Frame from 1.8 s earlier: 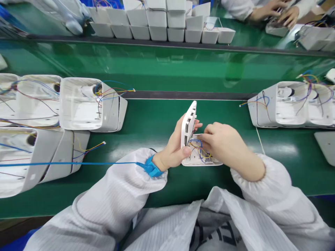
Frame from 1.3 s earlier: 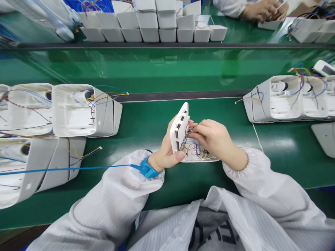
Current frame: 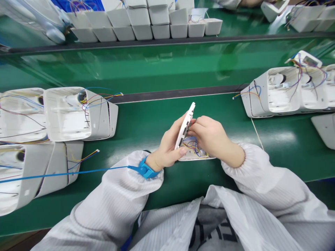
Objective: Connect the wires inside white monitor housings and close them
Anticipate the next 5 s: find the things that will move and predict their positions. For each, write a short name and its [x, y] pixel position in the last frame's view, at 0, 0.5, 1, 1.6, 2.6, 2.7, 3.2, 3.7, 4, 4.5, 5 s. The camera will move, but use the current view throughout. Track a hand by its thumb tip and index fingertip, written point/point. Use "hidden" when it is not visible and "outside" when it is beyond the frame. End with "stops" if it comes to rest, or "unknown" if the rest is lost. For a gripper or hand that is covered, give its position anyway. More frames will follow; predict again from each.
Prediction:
white monitor front panel with screen: [185, 126] [181, 125] [185, 127] [197, 132] [198, 138] [196, 142] [196, 142] [194, 141] [192, 136] [186, 120] [185, 135]
white monitor housing with wires: [197, 149] [196, 148] [199, 147] [199, 147] [200, 140] [194, 131] [194, 129] [191, 129] [190, 123] [187, 105] [182, 127]
left hand: [187, 153]/[190, 117] [183, 148]/[187, 118] [188, 153]/[189, 118] [200, 156]/[197, 120] [198, 147]/[193, 121] [191, 138]/[189, 120] [190, 137]/[190, 124] [188, 134]/[190, 123] [184, 128]/[186, 120] [173, 120]/[172, 107] [193, 137]/[177, 118]
right hand: [188, 129]/[190, 133] [188, 158]/[186, 141] [195, 140]/[190, 144] [199, 134]/[199, 138] [196, 118]/[193, 115] [195, 121]/[192, 115] [198, 120]/[196, 117] [199, 119]/[196, 114] [196, 121]/[194, 115] [192, 127]/[195, 113] [190, 134]/[186, 121]

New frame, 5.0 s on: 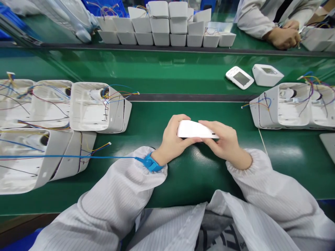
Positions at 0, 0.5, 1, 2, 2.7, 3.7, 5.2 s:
white monitor front panel with screen: [198, 137] [200, 125] [181, 79] [153, 63] stops
white monitor housing with wires: [197, 128] [200, 111] [181, 85] [154, 69] stops
white monitor front panel with screen: [240, 77] [240, 77] [240, 77] [182, 123] [202, 124] [181, 132] [190, 132]
white monitor housing with wires: hidden hidden hidden outside outside [206, 146] [206, 146]
left hand: [203, 140]/[189, 120] [198, 131]/[185, 107] [195, 131]/[197, 121] [190, 124]/[194, 118] [188, 116]/[198, 117] [189, 134]/[202, 126] [196, 144]/[202, 124]
right hand: [200, 136]/[197, 123] [212, 121]/[209, 111] [199, 91]/[198, 93] [195, 133]/[193, 122] outside [225, 124]/[222, 126] [202, 131]/[202, 136]

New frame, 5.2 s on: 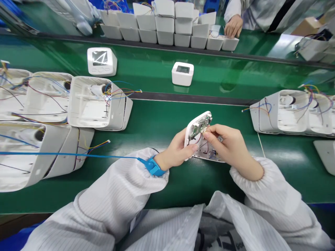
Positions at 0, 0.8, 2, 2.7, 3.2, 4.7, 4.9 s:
white monitor front panel with screen: [197, 134] [196, 135] [202, 129] [194, 129] [196, 129] [198, 128] [199, 129]
left hand: [199, 146]/[205, 126] [199, 143]/[204, 139] [205, 157]/[197, 111] [198, 154]/[197, 113] [200, 155]/[201, 115] [200, 148]/[204, 119] [201, 150]/[206, 119]
right hand: [205, 133]/[204, 138] [205, 130]/[211, 118] [199, 143]/[198, 148] [209, 136]/[206, 137] [200, 133]/[200, 137] [206, 141]/[201, 139] [211, 147]/[205, 147]

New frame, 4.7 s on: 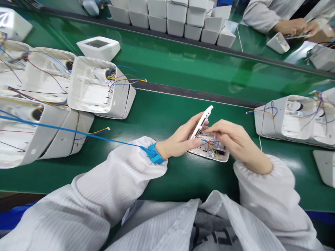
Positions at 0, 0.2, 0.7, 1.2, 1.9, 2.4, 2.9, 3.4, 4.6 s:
white monitor front panel with screen: [202, 124] [203, 125] [206, 129] [213, 144] [212, 149] [209, 149] [207, 137] [209, 141] [205, 130]
white monitor housing with wires: [210, 146] [210, 146] [210, 146] [214, 151] [212, 155] [209, 154] [208, 125] [204, 130] [200, 118]
left hand: [202, 145]/[209, 116] [203, 147]/[211, 116] [208, 156]/[214, 116] [205, 157]/[221, 138] [205, 168]/[221, 141] [200, 172]/[218, 141] [209, 146]/[206, 120] [208, 135]/[207, 130] [197, 119]/[200, 116]
right hand: [209, 139]/[203, 136] [212, 145]/[206, 144] [212, 136]/[205, 139] [211, 139]/[208, 133] [228, 118]/[224, 117] [213, 124]/[208, 124] [212, 122]/[212, 114] [219, 123]/[214, 115] [220, 119]/[211, 112]

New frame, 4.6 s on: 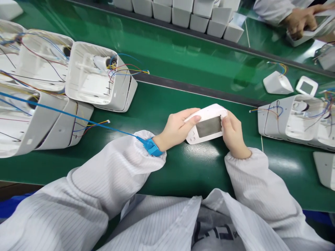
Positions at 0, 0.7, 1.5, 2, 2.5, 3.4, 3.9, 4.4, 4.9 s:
white monitor front panel with screen: [207, 127] [207, 133] [226, 108] [213, 73] [134, 24] stops
white monitor housing with wires: [208, 113] [207, 122] [222, 98] [205, 72] [135, 31] stops
white monitor housing with wires: [277, 84] [277, 84] [277, 84] [277, 84] [243, 72] [207, 133] [206, 133] [212, 138] [212, 138]
white monitor front panel with screen: [307, 86] [307, 86] [307, 86] [307, 86] [307, 86] [307, 86] [256, 58] [176, 98] [194, 116]
left hand: [201, 115]/[203, 112] [211, 141]/[204, 108] [205, 128]/[203, 105] [204, 131]/[204, 126] [204, 132]/[203, 129] [203, 129]/[208, 118] [203, 126]/[205, 117] [192, 110]/[197, 101] [194, 119]/[208, 115]
right hand: [224, 116]/[215, 108] [208, 134]/[208, 117] [232, 110]/[227, 112] [228, 89]/[224, 93] [231, 79]/[239, 71] [235, 76]/[241, 73] [239, 76]/[243, 73] [208, 112]/[213, 101] [237, 185]/[232, 181]

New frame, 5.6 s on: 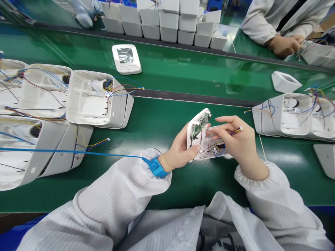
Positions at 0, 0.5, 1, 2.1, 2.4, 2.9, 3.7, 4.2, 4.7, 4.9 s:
white monitor front panel with screen: [198, 132] [199, 131] [199, 132] [203, 135] [203, 136] [206, 140] [205, 141] [206, 140] [213, 131] [210, 127]
left hand: [202, 147]/[205, 122] [201, 143]/[202, 122] [200, 144]/[204, 124] [208, 147]/[204, 146] [208, 147]/[204, 148] [206, 152]/[206, 148] [205, 150]/[208, 143] [206, 146]/[209, 141] [212, 158]/[206, 118] [207, 152]/[204, 113]
right hand: [213, 127]/[215, 122] [218, 134]/[224, 139] [213, 133]/[216, 129] [210, 136]/[210, 140] [210, 136]/[210, 141] [209, 137]/[211, 121] [206, 139]/[210, 118] [209, 139]/[213, 120] [204, 146]/[198, 147] [214, 132]/[216, 116]

